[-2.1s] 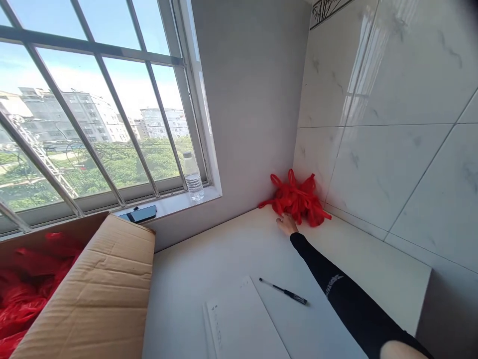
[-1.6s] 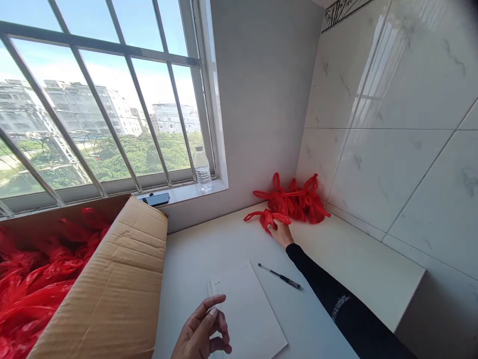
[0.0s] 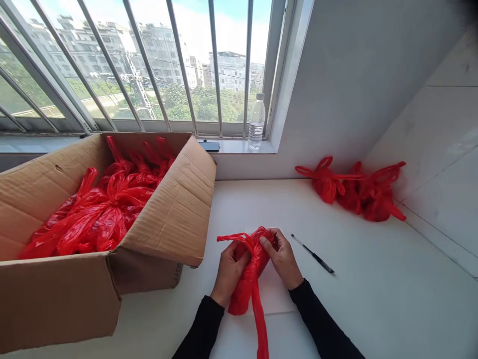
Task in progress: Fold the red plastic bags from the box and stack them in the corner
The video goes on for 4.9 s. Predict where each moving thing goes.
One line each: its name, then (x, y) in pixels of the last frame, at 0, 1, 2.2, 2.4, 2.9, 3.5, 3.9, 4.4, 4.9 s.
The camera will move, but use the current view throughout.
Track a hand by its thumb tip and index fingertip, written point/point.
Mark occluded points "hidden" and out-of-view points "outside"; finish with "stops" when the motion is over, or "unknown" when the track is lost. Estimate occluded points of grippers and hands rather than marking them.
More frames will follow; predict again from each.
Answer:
knotted red plastic bag: (250, 267) (252, 254) (251, 260) (251, 254) (252, 254) (252, 256) (252, 255) (254, 254) (263, 299)
left hand: (254, 248)/(253, 245) (246, 243)/(246, 237) (252, 246)/(253, 249) (247, 242)/(242, 229) (249, 250)/(252, 251) (240, 246)/(242, 248) (242, 247)/(241, 243) (239, 245)/(241, 247) (249, 319)/(247, 298)
right hand: (263, 237)/(262, 234) (262, 242)/(258, 236) (262, 243)/(263, 228) (262, 238)/(261, 230) (263, 246)/(260, 240) (265, 243)/(266, 244) (265, 242)/(264, 239) (272, 238)/(272, 238) (294, 296)/(301, 302)

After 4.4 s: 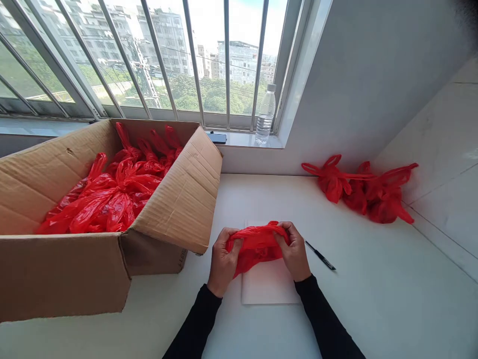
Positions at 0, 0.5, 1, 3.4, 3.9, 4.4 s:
knotted red plastic bag: (258, 245) (266, 288) (270, 333) outside outside outside
left hand: (243, 236)/(244, 238) (252, 306)/(251, 286) (233, 339)/(232, 312) outside/(308, 340) (277, 353)/outside outside/(299, 340)
right hand: (275, 231)/(275, 231) (297, 287)/(303, 294) (325, 323)/(327, 323) outside outside (283, 333)/(259, 323)

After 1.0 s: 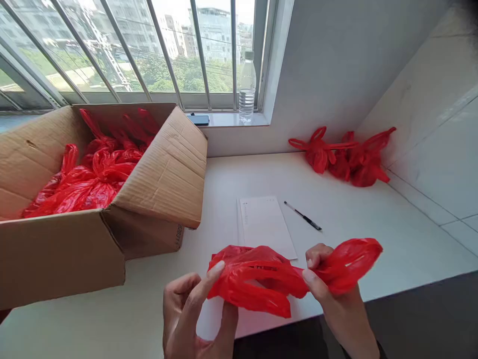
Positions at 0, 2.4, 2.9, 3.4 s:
knotted red plastic bag: (258, 279) (293, 305) (262, 319) (265, 318)
left hand: (225, 289)/(221, 267) (299, 317)/(286, 274) (257, 285)/(271, 295) (261, 299)/(278, 275)
right hand: (305, 265)/(308, 266) (307, 323)/(302, 303) (302, 341)/(306, 330) (266, 274)/(247, 272)

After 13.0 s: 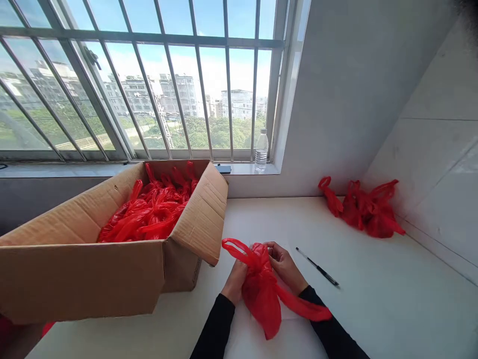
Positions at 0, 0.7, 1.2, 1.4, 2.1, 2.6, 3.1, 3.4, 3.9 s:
knotted red plastic bag: (260, 284) (270, 277) (271, 276) (268, 274) (269, 265) (272, 262) (275, 258) (277, 257) (273, 255)
left hand: (260, 249)/(264, 254) (269, 259)/(268, 254) (269, 258)/(265, 247) (264, 251)/(263, 247) (260, 249)/(263, 246) (264, 254)/(267, 248) (270, 256)/(273, 251) (276, 266)/(275, 249) (267, 256)/(266, 245)
right hand: (264, 253)/(260, 248) (278, 243)/(274, 236) (276, 243)/(271, 237) (273, 246)/(268, 240) (280, 242)/(276, 237) (285, 242)/(282, 235) (288, 239)/(286, 231) (289, 238)/(286, 230) (281, 245)/(282, 234)

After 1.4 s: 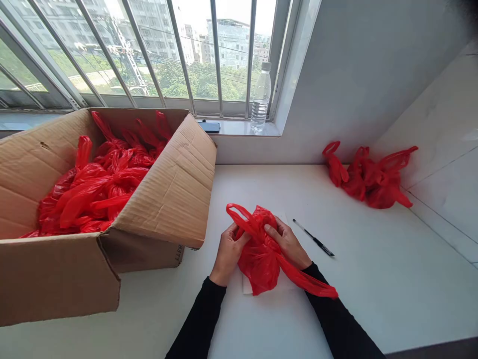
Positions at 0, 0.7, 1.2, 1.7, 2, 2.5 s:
knotted red plastic bag: (260, 254) (261, 244) (264, 240) (268, 236) (271, 235) (266, 234)
left hand: (255, 230)/(254, 223) (251, 228)/(255, 223) (255, 233)/(259, 225) (263, 236)/(266, 228) (270, 249)/(268, 227) (259, 235)/(258, 222)
right hand: (267, 224)/(260, 216) (275, 220)/(270, 212) (280, 218)/(277, 210) (285, 215)/(282, 205) (286, 214)/(283, 205) (276, 223)/(277, 209)

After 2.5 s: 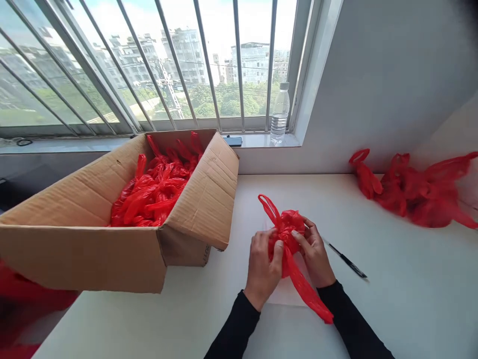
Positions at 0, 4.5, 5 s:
knotted red plastic bag: (368, 182) (341, 185) (336, 207)
right hand: (297, 229)/(298, 216) (339, 200)/(338, 196) (344, 197)/(340, 198)

